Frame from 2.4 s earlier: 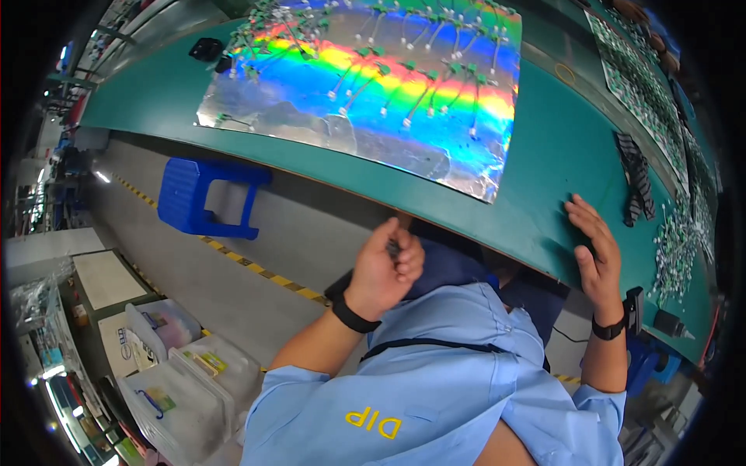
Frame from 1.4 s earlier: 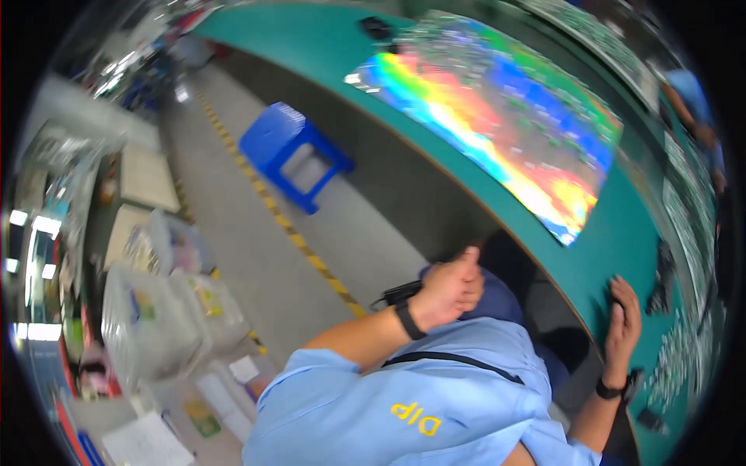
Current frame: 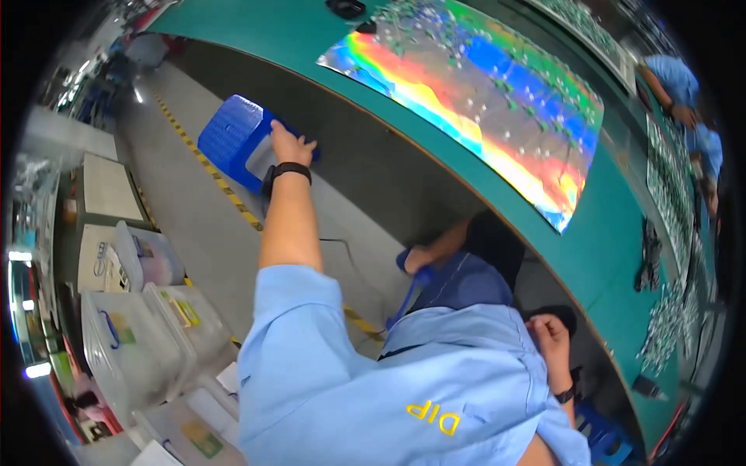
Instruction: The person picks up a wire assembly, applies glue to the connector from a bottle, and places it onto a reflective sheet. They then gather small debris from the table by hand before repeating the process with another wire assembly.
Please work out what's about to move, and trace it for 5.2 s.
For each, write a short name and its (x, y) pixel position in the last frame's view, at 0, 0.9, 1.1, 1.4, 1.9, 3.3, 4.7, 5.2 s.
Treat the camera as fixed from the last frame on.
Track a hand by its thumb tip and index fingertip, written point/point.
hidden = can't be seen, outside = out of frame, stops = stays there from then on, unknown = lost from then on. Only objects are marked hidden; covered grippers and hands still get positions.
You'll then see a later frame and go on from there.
holographic reflective sheet: (478, 103) (478, 103) (478, 103) (478, 103) (478, 103) (478, 103) (508, 98) (528, 104)
left hand: (276, 128)/(282, 120) (467, 223)/(461, 218) (481, 231)/(486, 220) (418, 211)/(409, 208) (446, 218)/(449, 224) (570, 313)/(584, 305) (504, 220)/(524, 209) (533, 216)/(553, 213)
right hand: (533, 319)/(528, 323) (546, 313)/(552, 302) (561, 330)/(567, 323) (542, 333)/(551, 329) (541, 306)/(549, 300) (615, 337)/(617, 339) (605, 323)/(613, 324) (608, 323)/(615, 323)

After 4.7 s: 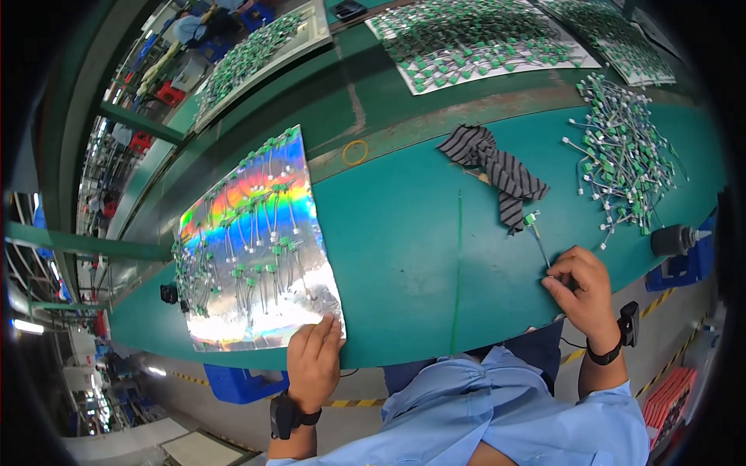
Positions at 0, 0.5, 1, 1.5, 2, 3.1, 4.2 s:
holographic reflective sheet: (256, 250) (259, 246) (285, 226) (303, 219) stops
wire assembly with green connector board: (540, 242) (539, 243) (540, 245) (556, 256) (503, 310) (470, 288) (440, 285)
left hand: (339, 341)/(337, 323) (346, 324)/(353, 306) (394, 293)/(407, 271) (424, 289)/(432, 269) (481, 292)/(485, 252) (464, 296)/(466, 283) (444, 301)/(444, 294)
right hand: (551, 282)/(560, 275) (550, 287)/(559, 279) (550, 288)/(560, 281) (570, 293)/(575, 291) (554, 353)/(557, 339) (475, 301)/(475, 295) (548, 295)/(544, 271)

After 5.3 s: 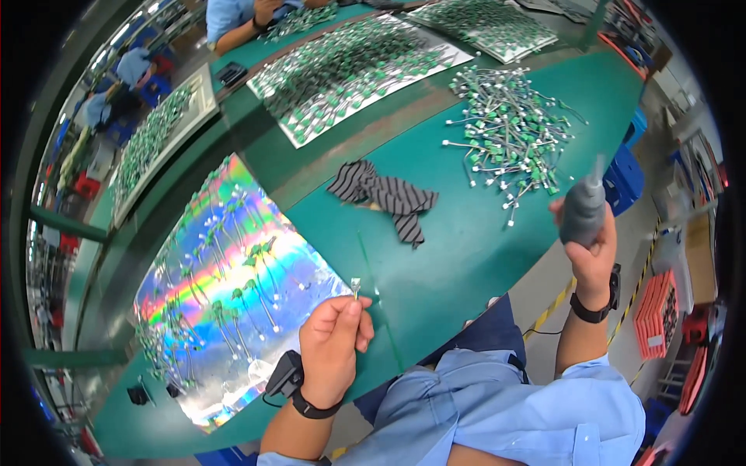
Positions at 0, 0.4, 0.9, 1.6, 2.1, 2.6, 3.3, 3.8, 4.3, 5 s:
dark glue bottle with white nozzle: (584, 210) (555, 211) (507, 327) (451, 333) stops
right hand: (566, 242)/(573, 192) (589, 236)/(552, 181) (518, 376)/(561, 286) (457, 351)/(484, 319) (466, 351)/(476, 325) (467, 354)/(478, 329) (465, 352)/(479, 324) (463, 349)/(479, 324) (464, 349)/(480, 325) (461, 343)/(481, 318)

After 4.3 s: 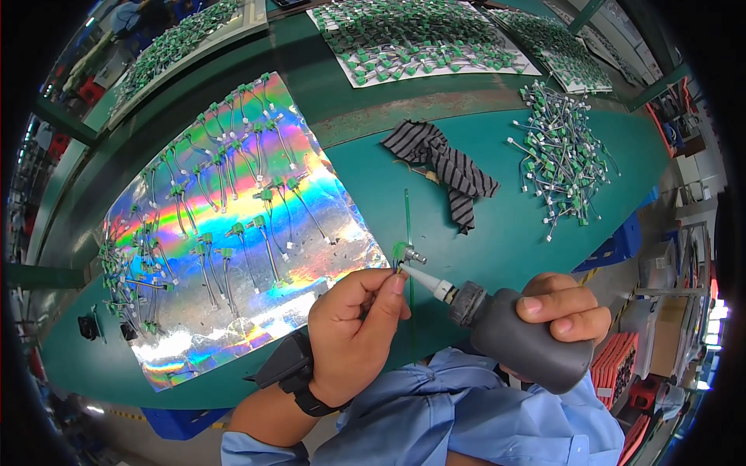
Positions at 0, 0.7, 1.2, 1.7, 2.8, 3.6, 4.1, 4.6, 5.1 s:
dark glue bottle with white nozzle: (518, 333) (518, 329) (544, 325) (572, 332) (518, 342) (519, 340) (517, 341) (525, 334) (564, 253)
wire assembly with green connector board: (397, 264) (401, 264) (405, 269) (410, 269) (413, 271) (415, 269) (415, 268) (422, 266) (429, 267)
left hand: (398, 285)/(401, 282) (396, 285)/(403, 281) (398, 279)/(397, 275) (386, 279)/(378, 273) (395, 287)/(386, 283) (394, 286)/(383, 284) (395, 287)/(382, 284) (387, 281)/(378, 283) (390, 274)/(385, 277)
right hand: (527, 351)/(556, 328) (524, 344)/(559, 321) (521, 365)/(578, 313) (555, 365)/(604, 313) (524, 356)/(556, 337) (511, 364)/(552, 336) (493, 382)/(553, 335) (517, 355)/(551, 330) (603, 295)/(576, 240)

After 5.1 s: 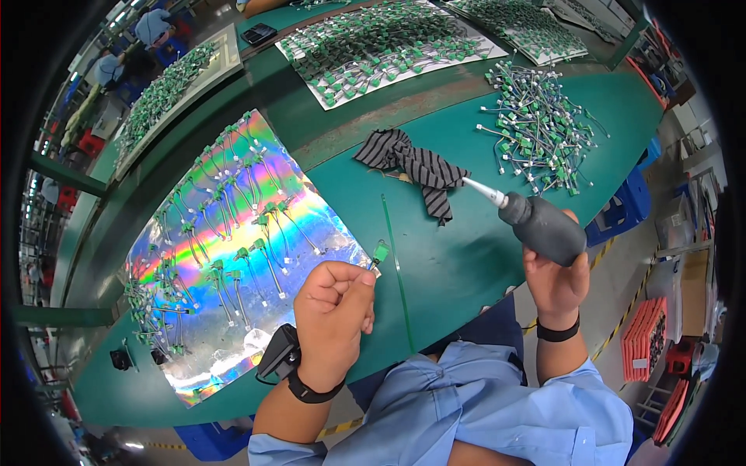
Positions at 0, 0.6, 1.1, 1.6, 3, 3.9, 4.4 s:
dark glue bottle with white nozzle: (542, 227) (528, 210) (518, 229) (512, 218) (530, 229) stops
wire assembly with green connector board: (375, 262) (292, 306) (187, 299) hidden (198, 298) stops
wire assembly with green connector board: hidden hidden hidden hidden (580, 185) (454, 316) (446, 308)
left hand: (368, 275)/(365, 278) (293, 312)/(287, 314) (208, 303)/(204, 308) (217, 313)/(213, 312) (410, 293)/(408, 290) (434, 316)/(438, 295) (427, 320)/(429, 310)
right hand: (592, 263)/(556, 212) (559, 250)/(532, 194) (522, 258)/(523, 195) (495, 243)/(525, 192) (592, 200)/(582, 210) (470, 322)/(471, 311) (458, 313)/(457, 294)

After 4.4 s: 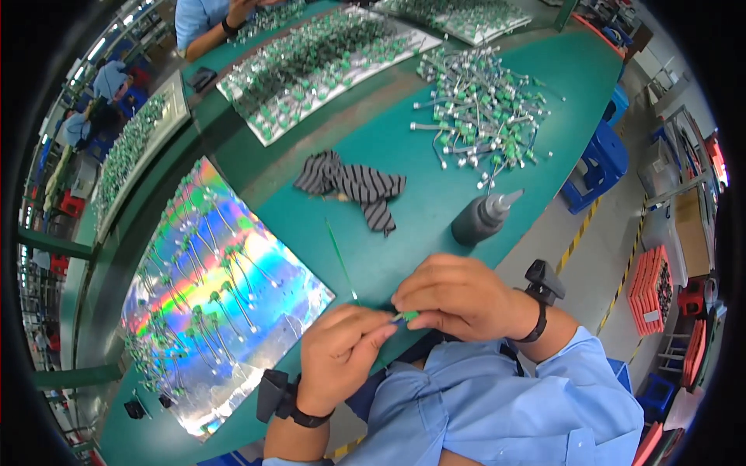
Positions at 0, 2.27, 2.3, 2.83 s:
dark glue bottle with white nozzle: (480, 219) (536, 211) (543, 213) (466, 331)
wire assembly with green connector board: (401, 317) (318, 280) (318, 280) (325, 282)
left hand: (387, 330)/(386, 320) (318, 295)/(322, 300) (319, 296)/(323, 300) (325, 297)/(329, 300)
right hand: (414, 320)/(405, 303) (550, 248)/(556, 161) (557, 253)/(562, 162) (467, 384)/(509, 300)

